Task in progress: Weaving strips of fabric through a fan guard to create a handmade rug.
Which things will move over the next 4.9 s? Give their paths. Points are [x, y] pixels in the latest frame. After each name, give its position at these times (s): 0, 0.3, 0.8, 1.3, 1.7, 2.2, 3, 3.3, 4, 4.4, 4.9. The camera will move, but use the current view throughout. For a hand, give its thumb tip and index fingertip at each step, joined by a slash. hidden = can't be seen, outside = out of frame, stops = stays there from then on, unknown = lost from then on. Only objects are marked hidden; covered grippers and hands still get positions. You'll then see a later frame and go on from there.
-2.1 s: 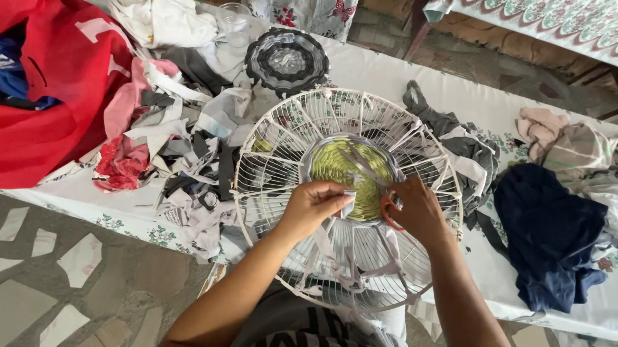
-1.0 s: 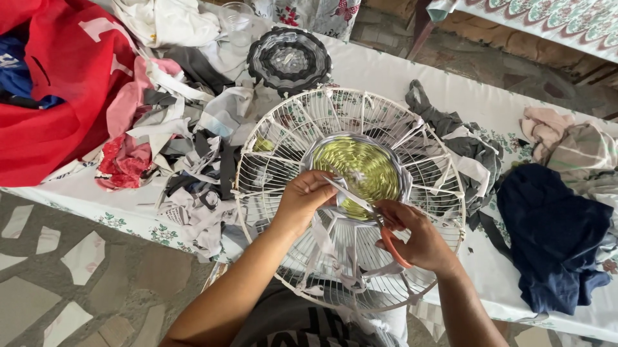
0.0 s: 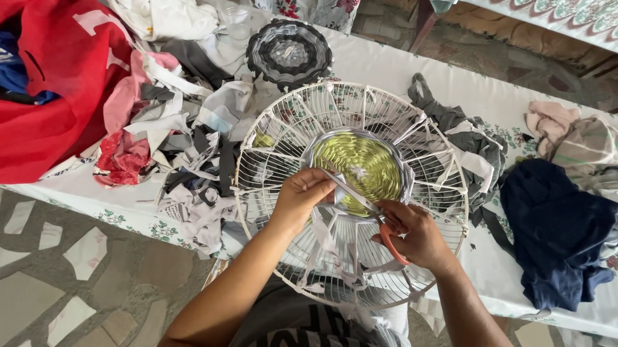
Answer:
orange-handled scissors: [376, 213] [375, 213] [394, 167] [375, 167] stops
pale gray fabric strip: [337, 186] [336, 187] [354, 197] [380, 213] [368, 205] [354, 214] [349, 214] [349, 216] [348, 222] hidden hidden
long pale lavender fabric strip: hidden hidden hidden hidden hidden hidden [236, 155] [295, 199] [341, 173] [348, 220] [371, 211]
left hand: [335, 185]/[334, 178] [332, 184]/[331, 179] [352, 197]/[353, 184] [378, 214]/[384, 199] [358, 212]/[363, 193] [241, 168]/[247, 161] [267, 161]/[266, 160] [373, 225]/[374, 206] [258, 162]/[262, 155] [338, 205]/[339, 196] [364, 221]/[365, 212]
right hand: [371, 241]/[376, 204] [372, 241]/[377, 203] [400, 191]/[408, 167] [374, 222]/[375, 214] [379, 203]/[377, 199] [375, 214]/[364, 205] [366, 216]/[365, 193] [362, 213]/[357, 208] [450, 182]/[442, 172] [406, 196]/[377, 176] [379, 226]/[380, 193]

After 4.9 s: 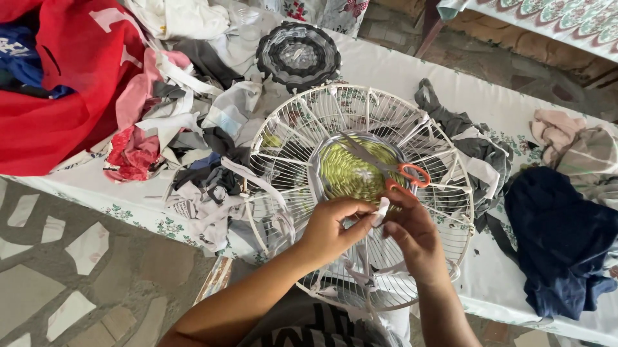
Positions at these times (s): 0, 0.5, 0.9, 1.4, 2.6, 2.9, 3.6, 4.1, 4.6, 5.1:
orange-handled scissors: [385, 168] [385, 168] [385, 168] [385, 168] [385, 168] [385, 168] [385, 168] [385, 168] [386, 169] [393, 183]
long pale lavender fabric strip: [380, 212] [382, 224] [377, 221] [374, 216] [379, 219] [377, 217] [377, 218] [374, 217] [366, 210] [357, 202]
left hand: [374, 221]/[375, 212] [373, 233]/[372, 223] [368, 222]/[374, 213] [370, 224]/[372, 215] [377, 230]/[377, 217] [374, 228]/[373, 219] [375, 229]/[374, 222] [373, 231]/[373, 215] [364, 216]/[364, 207] [357, 202]/[356, 194]
right hand: [388, 227]/[389, 195] [386, 231]/[399, 222] [380, 229]/[384, 220] [379, 215]/[383, 213] [382, 221]/[377, 216] [377, 221]/[376, 213] [378, 217]/[378, 214] [372, 215]/[375, 211] [391, 192]/[395, 169] [407, 218]/[401, 190]

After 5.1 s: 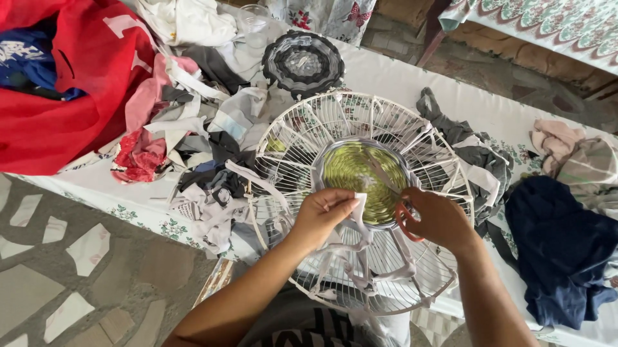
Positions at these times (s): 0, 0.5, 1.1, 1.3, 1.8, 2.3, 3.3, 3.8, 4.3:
orange-handled scissors: [394, 189] [410, 185] [380, 218] [379, 218] [377, 218] [376, 218] [379, 221] [392, 171] [389, 170]
long pale lavender fabric strip: [358, 206] [369, 229] [352, 201] [353, 200] [352, 200] [351, 200] [351, 201] [346, 200] [341, 211]
left hand: [358, 205]/[358, 198] [372, 223]/[375, 216] [346, 200]/[349, 189] [346, 199]/[347, 188] [345, 198]/[347, 189] [344, 197]/[345, 189] [345, 197]/[346, 189] [346, 200]/[343, 191] [342, 216]/[342, 204]
right hand: [407, 223]/[402, 196] [405, 228]/[403, 196] [377, 263]/[387, 216] [375, 262]/[384, 217] [373, 260]/[382, 216] [373, 257]/[383, 217] [377, 253]/[388, 220] [410, 201]/[413, 180] [370, 239]/[365, 223]

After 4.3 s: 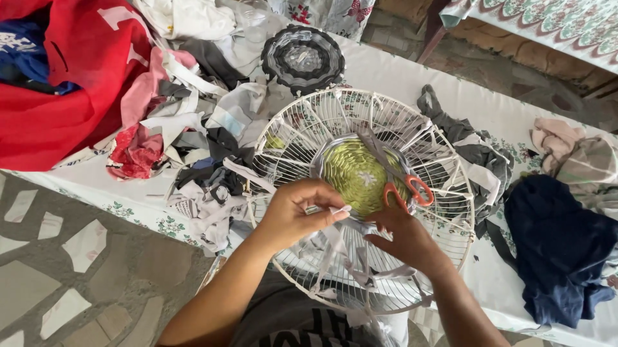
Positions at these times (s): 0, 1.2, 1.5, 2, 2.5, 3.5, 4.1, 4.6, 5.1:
pale gray fabric strip: [361, 227] [383, 206] [385, 204] [385, 213] [382, 215] [376, 222] [376, 229] [386, 223] [378, 230]
long pale lavender fabric strip: [342, 212] [360, 207] [367, 209] [378, 216] [378, 217] [370, 222] [373, 227] [391, 222] [388, 226]
left hand: [343, 217]/[343, 205] [360, 209]/[364, 201] [364, 214]/[364, 201] [375, 219]/[379, 209] [373, 220]/[378, 212] [368, 225]/[367, 217] [368, 228]/[369, 227] [381, 226]/[385, 219] [379, 225]/[379, 226]
right hand: [370, 239]/[365, 222] [395, 207]/[388, 210] [391, 210]/[392, 208] [390, 216]/[394, 197] [385, 222]/[389, 204] [374, 224]/[381, 221] [383, 227]/[379, 225] [406, 218]/[399, 214] [401, 217]/[392, 226]

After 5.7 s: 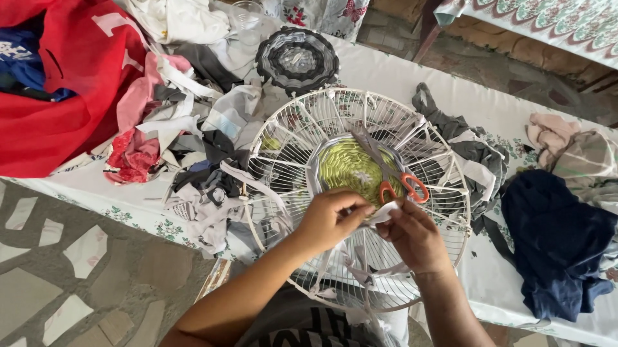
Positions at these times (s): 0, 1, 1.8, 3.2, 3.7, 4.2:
pale gray fabric strip: [368, 222] [351, 225] [357, 228] hidden hidden hidden
long pale lavender fabric strip: [382, 213] [323, 238] [376, 211] [390, 212] [385, 209] [382, 211]
left hand: [366, 208]/[368, 210] [274, 195]/[269, 187] [355, 241]/[370, 206] [384, 222]/[383, 211] [373, 210]/[378, 204] [373, 216]/[376, 211]
right hand: [397, 211]/[389, 211] [372, 228]/[367, 225] [385, 207]/[379, 203] [389, 215]/[383, 202] [392, 209]/[389, 205] [383, 216]/[382, 209]

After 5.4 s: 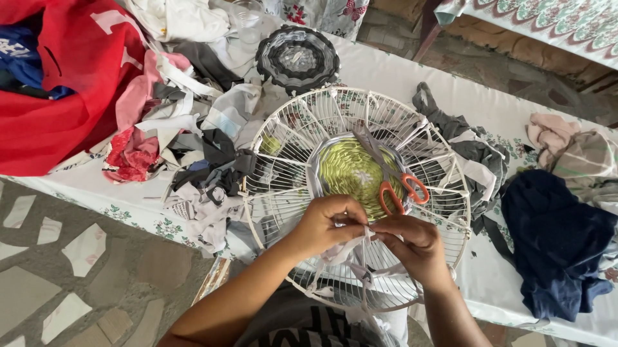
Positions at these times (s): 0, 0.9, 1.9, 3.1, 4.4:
pale gray fabric strip: [362, 241] [359, 225] [338, 214] [349, 238] [364, 256]
long pale lavender fabric strip: [365, 235] [369, 223] [435, 200] [462, 200] [378, 236]
left hand: [366, 230]/[364, 220] [357, 220]/[362, 215] [334, 201]/[340, 209] [340, 231]/[342, 225] [377, 240]/[383, 224]
right hand: [378, 235]/[372, 227] [376, 235]/[374, 208] [570, 179]/[564, 175] [555, 179]/[551, 167] [387, 236]/[385, 226]

